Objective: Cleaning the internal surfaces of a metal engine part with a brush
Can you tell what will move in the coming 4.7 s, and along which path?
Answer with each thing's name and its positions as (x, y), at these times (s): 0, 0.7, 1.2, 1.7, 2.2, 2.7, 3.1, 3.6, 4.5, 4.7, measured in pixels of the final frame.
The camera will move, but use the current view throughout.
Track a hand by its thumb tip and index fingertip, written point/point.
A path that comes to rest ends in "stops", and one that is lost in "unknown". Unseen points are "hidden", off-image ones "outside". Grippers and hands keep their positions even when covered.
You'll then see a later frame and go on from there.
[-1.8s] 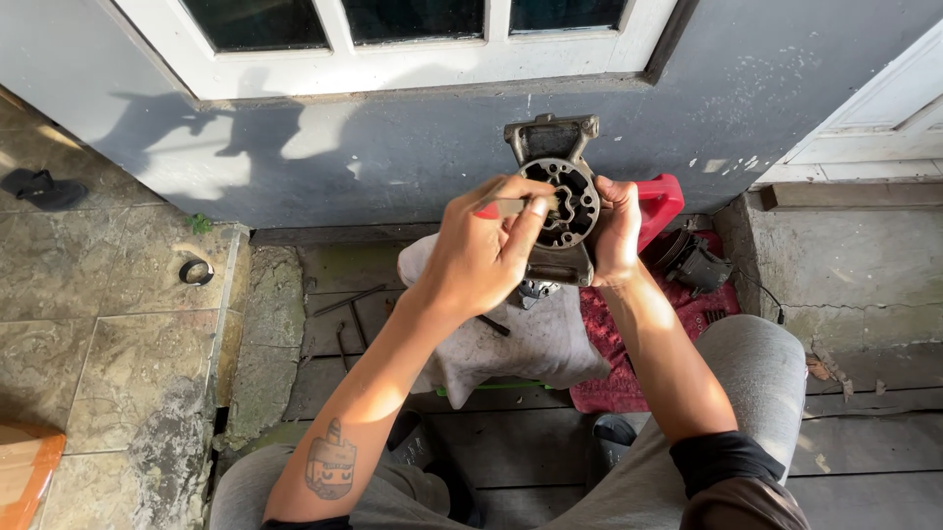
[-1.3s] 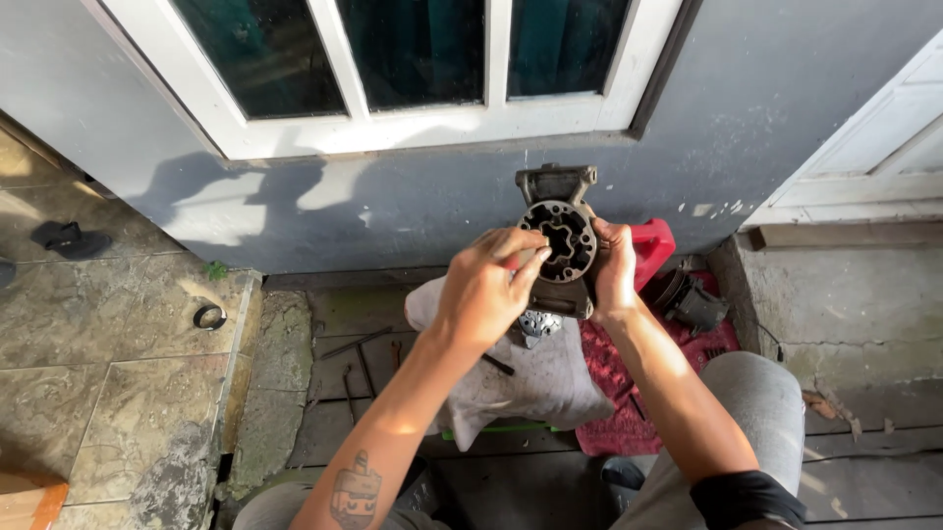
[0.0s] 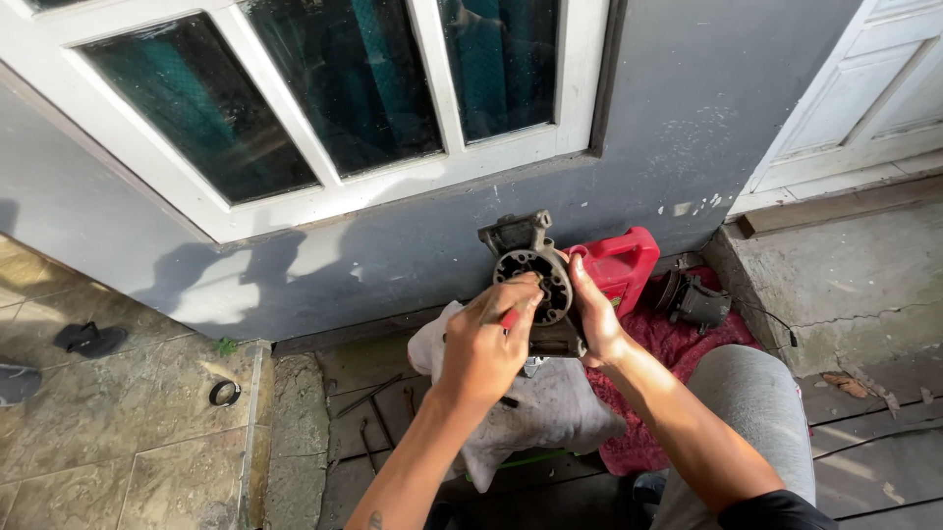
metal engine housing with star-shaped cavity: (532, 286) (542, 288) (541, 286) (535, 286) (534, 289) (548, 271) (549, 277) (553, 284) (536, 287) (543, 283)
wooden brush with red-tipped handle: (517, 308) (495, 292) (504, 297) (475, 293) (499, 297) (445, 275) (434, 276) (430, 281) (469, 289) (476, 294)
left hand: (534, 294)/(536, 295) (520, 291)/(513, 287) (534, 294)/(524, 290) (506, 290)/(503, 287) (517, 295)/(509, 295) (464, 269)/(454, 270) (451, 269)/(441, 272) (451, 268)/(439, 273) (470, 288)/(475, 287) (488, 293)/(493, 294)
right hand: (580, 253)/(541, 246) (593, 254)/(543, 260) (588, 258)/(544, 255) (563, 266)/(540, 238) (562, 270)/(538, 247) (590, 234)/(544, 258) (595, 241)/(544, 257) (601, 248)/(541, 261) (579, 256)/(536, 258) (587, 256)/(544, 257)

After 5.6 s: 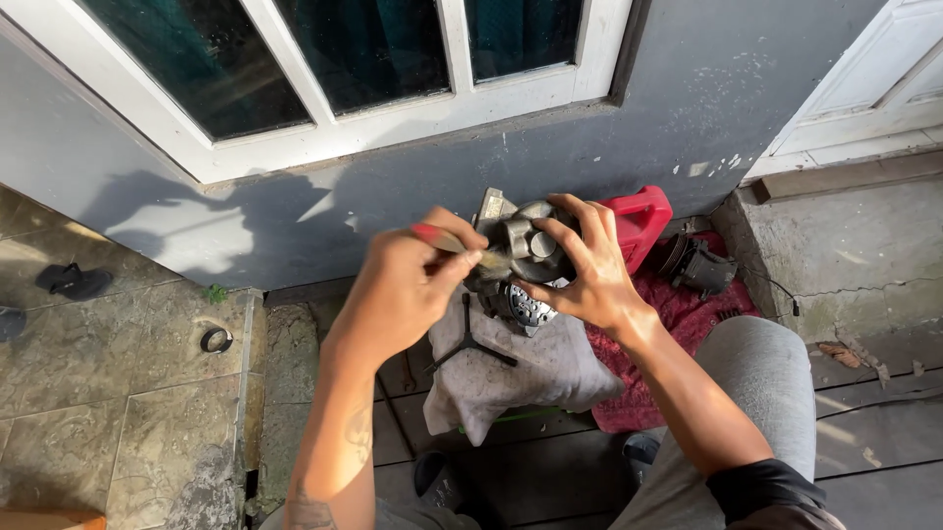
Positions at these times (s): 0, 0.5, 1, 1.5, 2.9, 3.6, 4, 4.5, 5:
metal engine housing with star-shaped cavity: (530, 243) (519, 252) (522, 246) (535, 240) (538, 224) (535, 222) (531, 227) (517, 233) (515, 236)
wooden brush with red-tipped handle: (460, 249) (424, 201) (438, 224) (437, 213) (438, 222) (415, 202) stops
left hand: (476, 257)/(473, 262) (444, 196)/(442, 195) (454, 220)/(455, 221) (461, 211)/(454, 208) (457, 218)/(455, 225) (432, 194)/(422, 192) (439, 208)/(417, 201) stops
right hand: (514, 280)/(534, 218) (509, 293)/(518, 232) (510, 282)/(522, 227) (524, 288)/(557, 224) (521, 275)/(558, 207) (522, 272)/(566, 206) (515, 281)/(554, 211) (510, 286)/(545, 217) (507, 288)/(542, 220)

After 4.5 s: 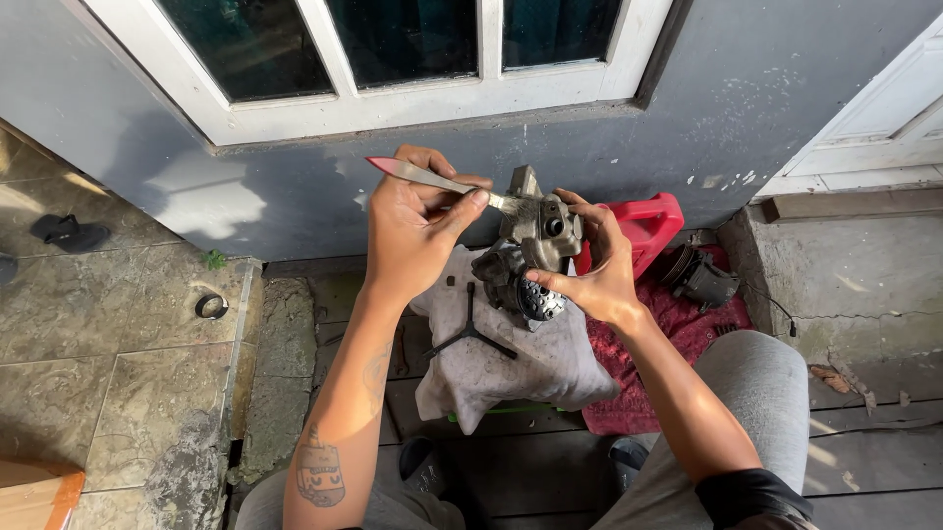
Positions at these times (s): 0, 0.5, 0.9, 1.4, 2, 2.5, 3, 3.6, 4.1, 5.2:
metal engine housing with star-shaped cavity: (541, 222) (538, 225) (538, 226) (538, 233) (545, 233) (565, 234) (565, 231) (560, 232) (552, 237) (570, 225)
wooden brush with red-tipped handle: (443, 183) (447, 183) (445, 189) (426, 172) (406, 165) (428, 171) (444, 180) (452, 180) (479, 199) (466, 196)
left hand: (476, 194)/(444, 182) (474, 187)/(451, 174) (471, 199)/(448, 180) (459, 175)/(428, 159) (425, 152)/(388, 150) (455, 165)/(418, 158) (479, 182)/(451, 172) (483, 177)/(462, 171) (499, 202)/(488, 196) (504, 199)/(482, 190)
right hand: (528, 274)/(570, 209) (524, 276)/(567, 212) (525, 275)/(567, 212) (522, 280)/(569, 216) (529, 273)/(577, 223) (585, 252)/(577, 206) (619, 212)/(558, 211) (604, 214)/(559, 222) (590, 218)/(549, 231) (604, 211)/(573, 228)

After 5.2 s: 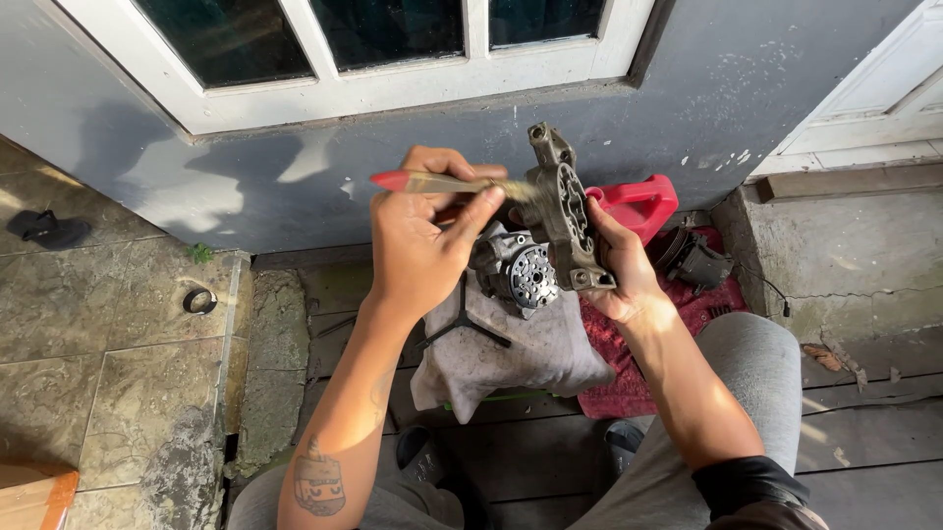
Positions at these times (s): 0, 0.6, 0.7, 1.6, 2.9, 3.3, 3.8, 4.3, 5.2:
metal engine housing with star-shaped cavity: (566, 209) (568, 206) (566, 208) (565, 193) (571, 196) (577, 197) (562, 214) (553, 220) (536, 245)
wooden brush with red-tipped handle: (454, 184) (477, 198) (499, 206) (537, 238) (447, 185) (434, 270) (465, 297) (468, 297) hidden
small dark metal fitting: hidden hidden hidden hidden hidden hidden hidden (443, 264) (549, 233)
left hand: (495, 187)/(471, 178) (511, 199)/(491, 195) (529, 208)/(512, 203) (564, 235)/(552, 237) (471, 196)/(462, 187) (446, 268)/(426, 265) (477, 300)/(450, 290) (445, 270)/(443, 257) (544, 249)/(551, 209)
right hand: (600, 194)/(569, 212) (613, 199)/(595, 170) (617, 200)/(599, 167) (610, 208)/(606, 161) (621, 207)/(618, 163) (632, 202)/(621, 158) (616, 209)/(593, 164) (612, 204)/(576, 166) (561, 258)/(549, 194)

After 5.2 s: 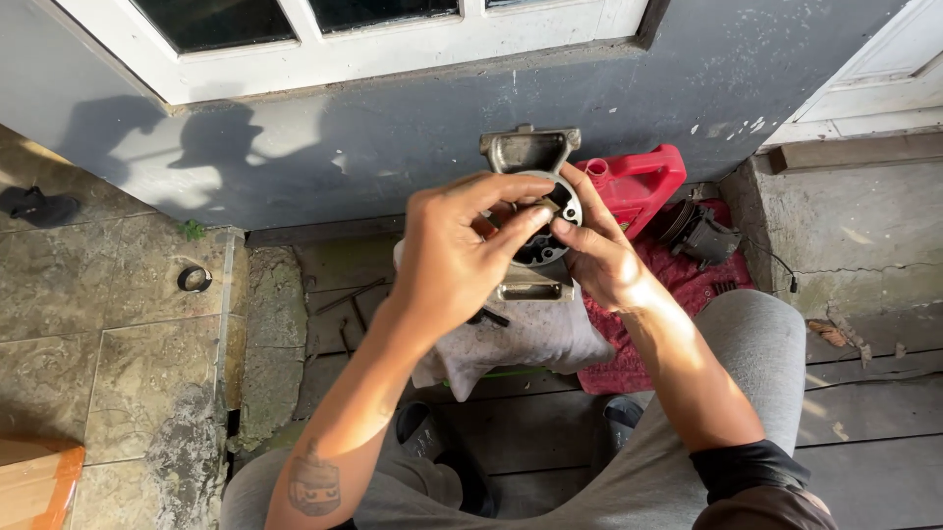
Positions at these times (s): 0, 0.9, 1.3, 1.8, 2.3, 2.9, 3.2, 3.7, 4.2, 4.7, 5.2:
metal engine housing with star-shaped cavity: (533, 218) (545, 226) (553, 233) (547, 236) (542, 230) (531, 219) (527, 217) (526, 221) (535, 208) (518, 204) (520, 208)
left hand: (541, 222)/(548, 179) (537, 172)/(464, 113) (540, 201)/(536, 197) (548, 206)/(530, 194) (544, 202)/(512, 166) (509, 180)/(509, 156) (504, 179)/(498, 145) (515, 182)/(519, 169) (512, 173)/(496, 169) (496, 172)/(482, 169) (496, 174)/(486, 171)
right hand: (560, 232)/(548, 163) (589, 193)/(559, 172) (557, 199)/(546, 174) (550, 211)/(541, 190) (549, 215)/(547, 168) (573, 205)/(571, 149) (575, 199)/(536, 164) (566, 207)/(528, 178) (585, 193)/(548, 165) (566, 197)/(548, 165) (567, 207)/(559, 156)

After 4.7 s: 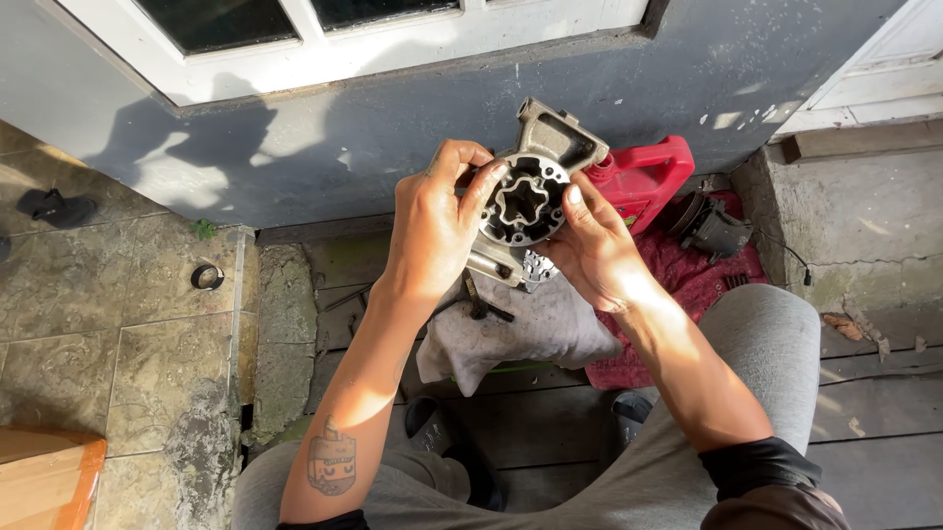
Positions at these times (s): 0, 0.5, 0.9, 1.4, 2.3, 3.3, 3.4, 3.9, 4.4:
metal engine housing with star-shaped cavity: (523, 199) (525, 203) (529, 204) (531, 214) (530, 206) (538, 204) (541, 212) (539, 220) (549, 202)
left hand: (500, 166)/(486, 163) (500, 168)/(490, 165) (502, 166)/(492, 164) (494, 182)/(491, 174) (490, 183)/(484, 182) (501, 178)/(488, 179) (497, 189)/(493, 190) (489, 199)/(485, 196) (504, 185)/(500, 183)
right hand: (573, 191)/(554, 158) (573, 201)/(565, 149) (577, 201)/(573, 148) (576, 201)/(569, 146) (571, 184)/(543, 145) (569, 197)/(539, 148) (581, 194)/(554, 148) (571, 203)/(540, 162) (595, 196)/(582, 147)

